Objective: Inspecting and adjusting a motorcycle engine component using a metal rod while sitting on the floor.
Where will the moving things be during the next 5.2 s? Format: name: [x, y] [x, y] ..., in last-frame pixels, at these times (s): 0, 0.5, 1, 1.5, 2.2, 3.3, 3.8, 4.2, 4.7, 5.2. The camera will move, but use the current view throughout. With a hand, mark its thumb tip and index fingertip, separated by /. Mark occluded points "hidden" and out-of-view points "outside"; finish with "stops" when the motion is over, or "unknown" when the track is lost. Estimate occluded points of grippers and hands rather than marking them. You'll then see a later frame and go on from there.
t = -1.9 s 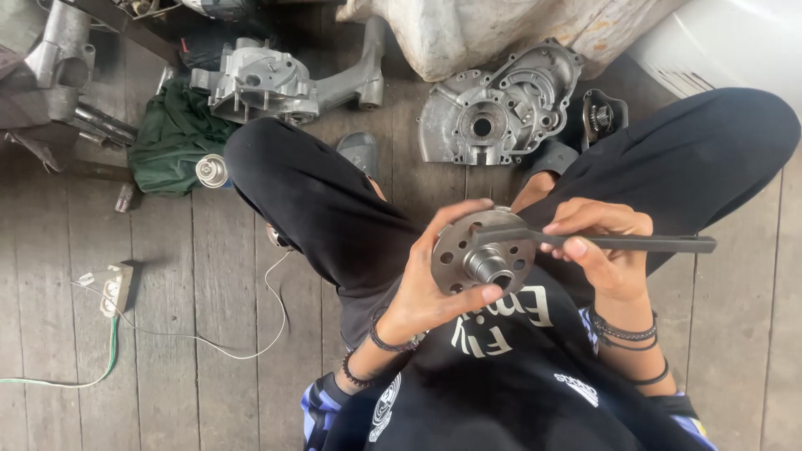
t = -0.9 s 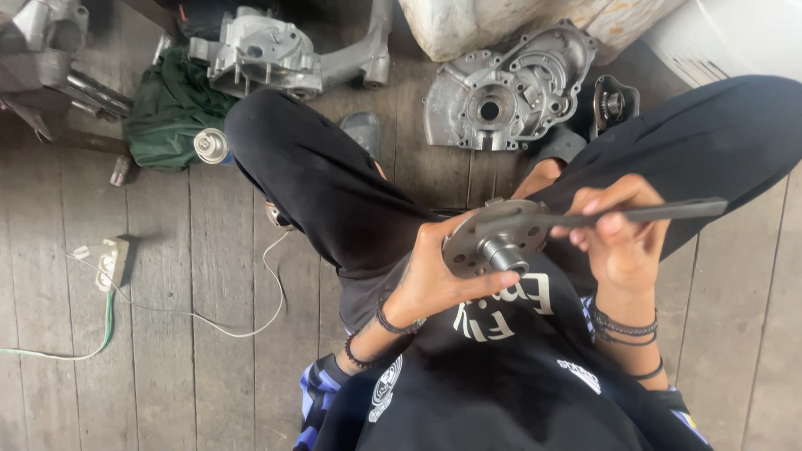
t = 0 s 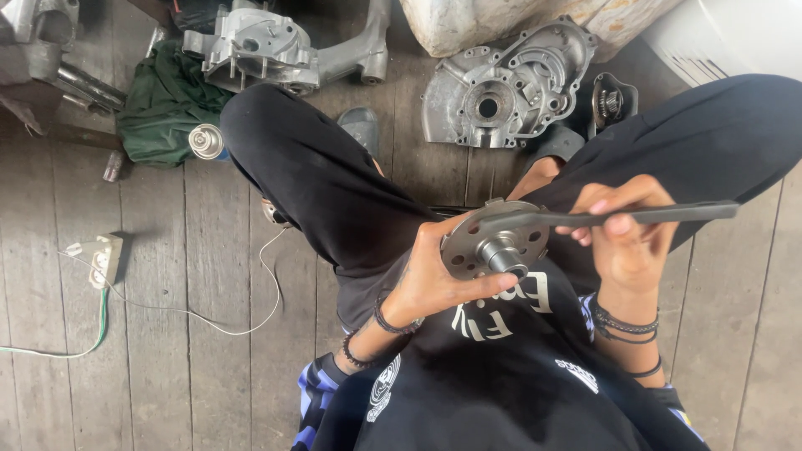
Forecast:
left hand: [514, 278]/[513, 220] [504, 274]/[480, 196] [520, 286]/[496, 190] [519, 287]/[496, 191] [500, 267]/[469, 179] [631, 312]/[607, 225] [621, 305]/[612, 206] [651, 295]/[630, 197] [645, 285]/[634, 207] [629, 274]/[626, 216]
right hand: [614, 217]/[600, 211] [632, 218]/[623, 225] [635, 215]/[624, 220] [630, 218]/[621, 221] [635, 247]/[626, 243] outside/[775, 319] [756, 305]/[727, 306] [733, 314]/[708, 315] [743, 309]/[713, 306] [755, 308]/[722, 305]

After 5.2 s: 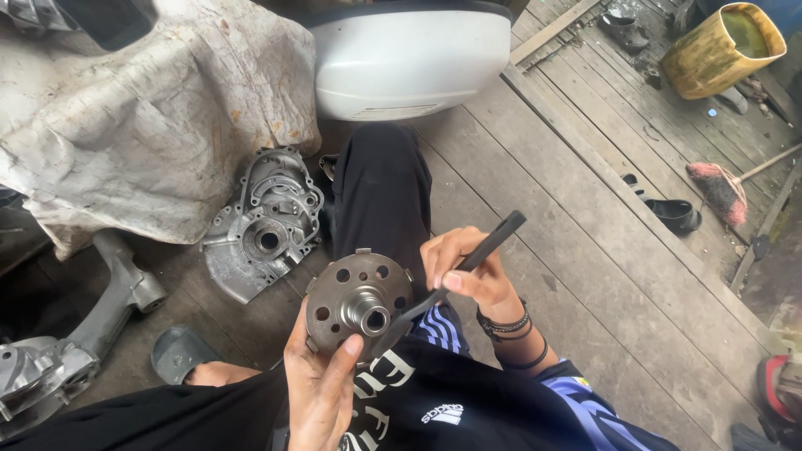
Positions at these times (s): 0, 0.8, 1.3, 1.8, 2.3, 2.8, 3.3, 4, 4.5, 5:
left hand: [359, 332]/[343, 282] [352, 335]/[339, 279] [338, 342]/[300, 281] [338, 341]/[301, 287] [335, 342]/[314, 279] [308, 346]/[288, 274] [220, 377]/[225, 303] [182, 420]/[197, 328] [134, 449]/[178, 338] [128, 440]/[145, 341]
right hand: [442, 277]/[438, 284] [420, 282]/[415, 291] [418, 282]/[411, 289] [418, 277]/[414, 285] [423, 277]/[420, 285] [419, 271]/[419, 273] [367, 269]/[374, 276] [360, 258]/[366, 261] [461, 372]/[344, 380] [331, 360]/[314, 362]

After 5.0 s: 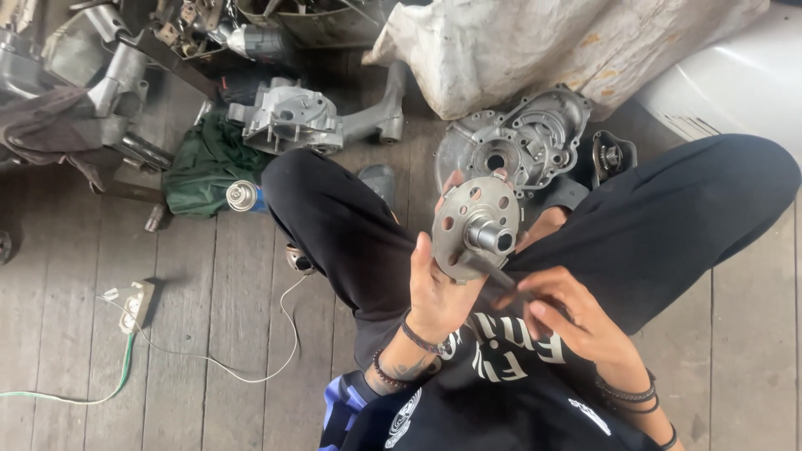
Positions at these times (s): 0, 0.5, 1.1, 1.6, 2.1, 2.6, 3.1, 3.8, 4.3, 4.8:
left hand: [422, 231]/[461, 175] [446, 244]/[480, 184] [440, 248]/[478, 184] [442, 246]/[476, 181] [447, 252]/[491, 191] [449, 256]/[494, 191] [455, 254]/[500, 185] [461, 260]/[490, 175] [456, 255]/[488, 179] [457, 253]/[490, 177]
right hand: [537, 305]/[525, 294] [536, 296]/[527, 282] [530, 310]/[524, 304] [530, 309]/[527, 307] [537, 311]/[535, 308] [539, 311]/[538, 309] [549, 304]/[544, 297] [538, 303]/[525, 292] stops

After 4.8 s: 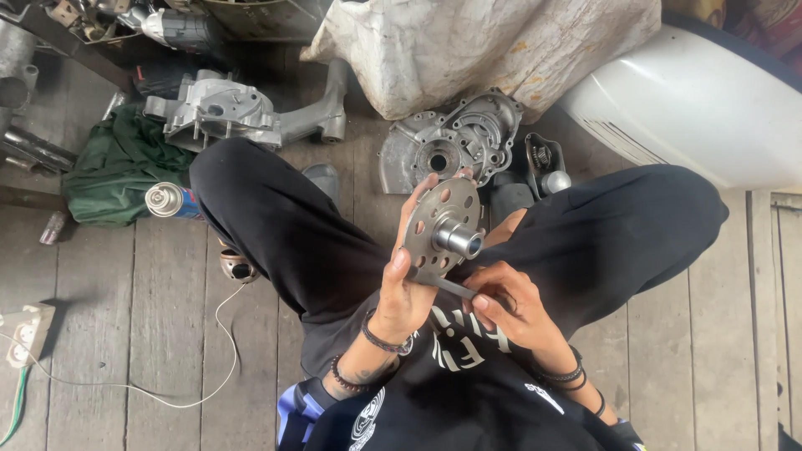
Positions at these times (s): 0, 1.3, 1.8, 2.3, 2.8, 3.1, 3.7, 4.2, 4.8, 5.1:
left hand: [401, 249]/[431, 173] [378, 237]/[419, 179] [378, 237]/[416, 182] [365, 240]/[404, 185] [380, 246]/[404, 177] [387, 242]/[410, 177] [411, 251]/[436, 185] [423, 257]/[439, 186] [410, 264]/[431, 185] [389, 252]/[430, 178]
right hand: [479, 298]/[465, 287] [466, 298]/[458, 290] [458, 300]/[451, 293] [450, 301]/[444, 293] [482, 282]/[469, 269] [489, 284]/[481, 275] [495, 295]/[488, 288] [498, 290]/[491, 284] [493, 297]/[481, 289] [491, 295]/[480, 285]

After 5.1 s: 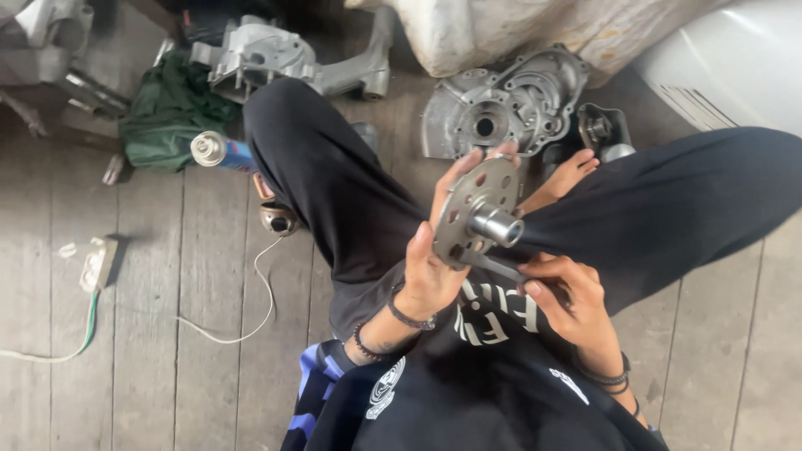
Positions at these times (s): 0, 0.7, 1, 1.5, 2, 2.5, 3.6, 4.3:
left hand: [424, 226]/[477, 147] [432, 220]/[466, 146] [434, 230]/[467, 147] [430, 233]/[471, 151] [418, 231]/[455, 142] [405, 218]/[463, 148] [445, 196]/[500, 183] [458, 209]/[530, 166]
right hand: [528, 279]/[517, 266] [523, 264]/[514, 251] [507, 274]/[498, 256] [497, 292]/[489, 280] [490, 289]/[487, 271] [500, 290]/[492, 277] [540, 161]/[582, 161] [518, 212]/[557, 162]

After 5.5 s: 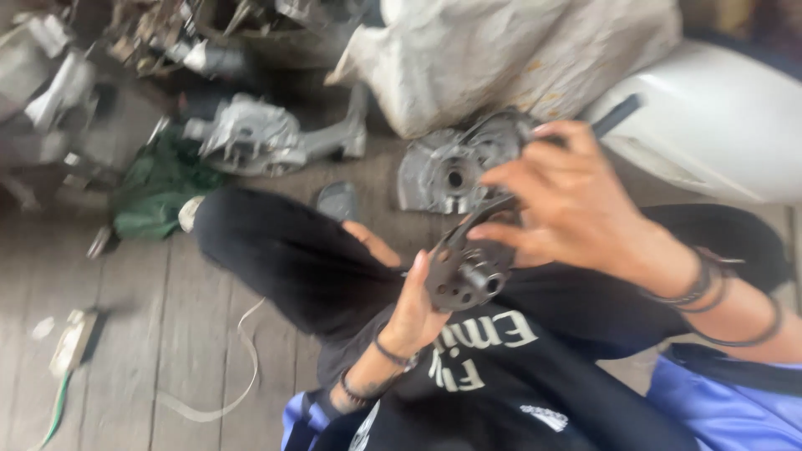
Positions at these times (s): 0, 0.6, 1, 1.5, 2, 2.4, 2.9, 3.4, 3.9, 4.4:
left hand: [422, 250]/[467, 228] [447, 268]/[476, 223] [497, 272]/[535, 223] [640, 336]/[669, 323] [671, 391]/[688, 331] [672, 403]/[685, 327] [673, 396]/[678, 309] [666, 389]/[669, 299] [635, 365]/[642, 279] [642, 366]/[652, 282]
right hand: [472, 240]/[490, 182] [473, 250]/[487, 201] [536, 264]/[544, 210] [660, 356]/[674, 355] [674, 362]/[689, 366] [665, 366]/[686, 368] [656, 357]/[674, 355] [664, 341]/[679, 343] [658, 330]/[667, 326] [632, 328]/[648, 330]

